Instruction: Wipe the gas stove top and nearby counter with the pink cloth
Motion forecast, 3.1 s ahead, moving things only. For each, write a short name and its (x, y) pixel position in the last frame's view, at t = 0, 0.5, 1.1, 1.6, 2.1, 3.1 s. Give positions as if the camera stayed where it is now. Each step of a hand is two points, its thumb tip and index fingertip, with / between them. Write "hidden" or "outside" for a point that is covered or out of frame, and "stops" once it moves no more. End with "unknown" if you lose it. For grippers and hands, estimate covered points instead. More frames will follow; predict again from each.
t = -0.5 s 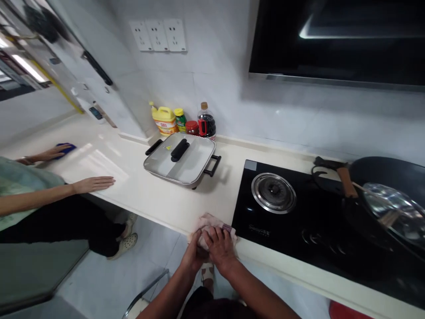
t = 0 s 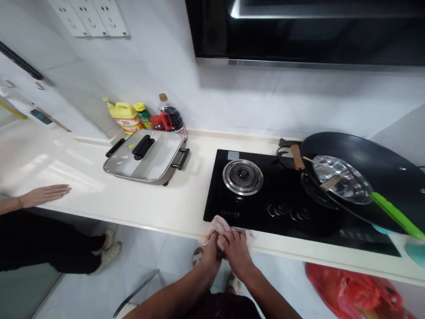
pink cloth: (222, 233) (260, 252) (236, 242) (228, 237) (226, 224) (242, 225)
right hand: (225, 245)/(218, 236) (260, 246)/(261, 231) (260, 229)/(260, 230) (268, 225)/(260, 217) (255, 219)/(257, 210) (265, 223)/(262, 213)

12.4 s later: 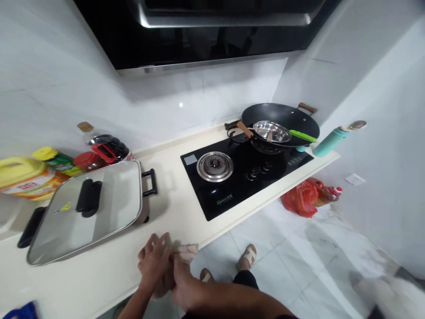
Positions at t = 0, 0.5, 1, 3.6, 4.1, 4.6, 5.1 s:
pink cloth: (176, 262) (250, 211) (216, 228) (211, 154) (192, 180) (204, 215) (211, 200)

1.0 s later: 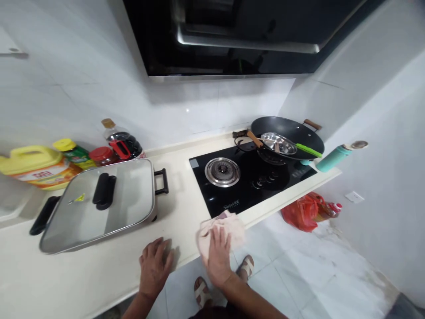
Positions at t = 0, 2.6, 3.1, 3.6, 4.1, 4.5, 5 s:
pink cloth: (221, 233) (219, 160) (200, 183) (211, 218) (219, 205) (219, 204) (235, 196)
right hand: (202, 252)/(209, 229) (218, 158)/(213, 155) (198, 186)/(190, 184) (211, 218)/(207, 216) (245, 186)/(242, 185) (275, 187)/(276, 184) (271, 186)/(276, 182)

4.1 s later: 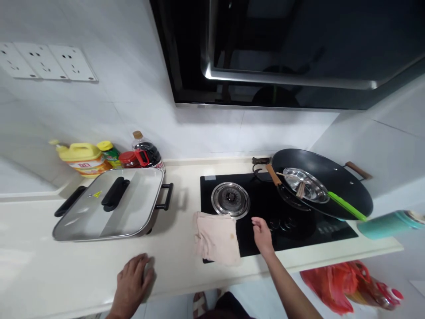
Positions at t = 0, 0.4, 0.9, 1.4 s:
pink cloth: (217, 237) (217, 237) (239, 231) (257, 198)
left hand: (151, 268)/(152, 260) (219, 249)/(216, 228) (241, 238)/(248, 228) (270, 205)/(266, 193)
right hand: (252, 225)/(249, 222) (292, 238)/(294, 234) (287, 234)/(295, 231) (287, 234)/(295, 230)

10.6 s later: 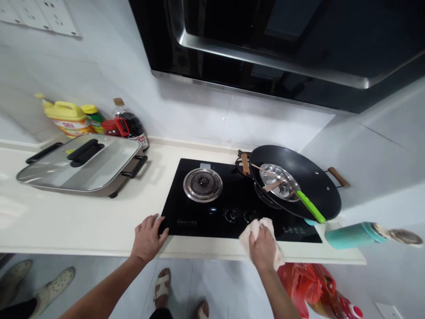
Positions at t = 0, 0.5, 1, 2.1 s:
pink cloth: (262, 240) (212, 212) (240, 191) (249, 243)
right hand: (253, 233)/(257, 224) (204, 209)/(203, 201) (234, 182)/(243, 180) (242, 246)/(245, 233)

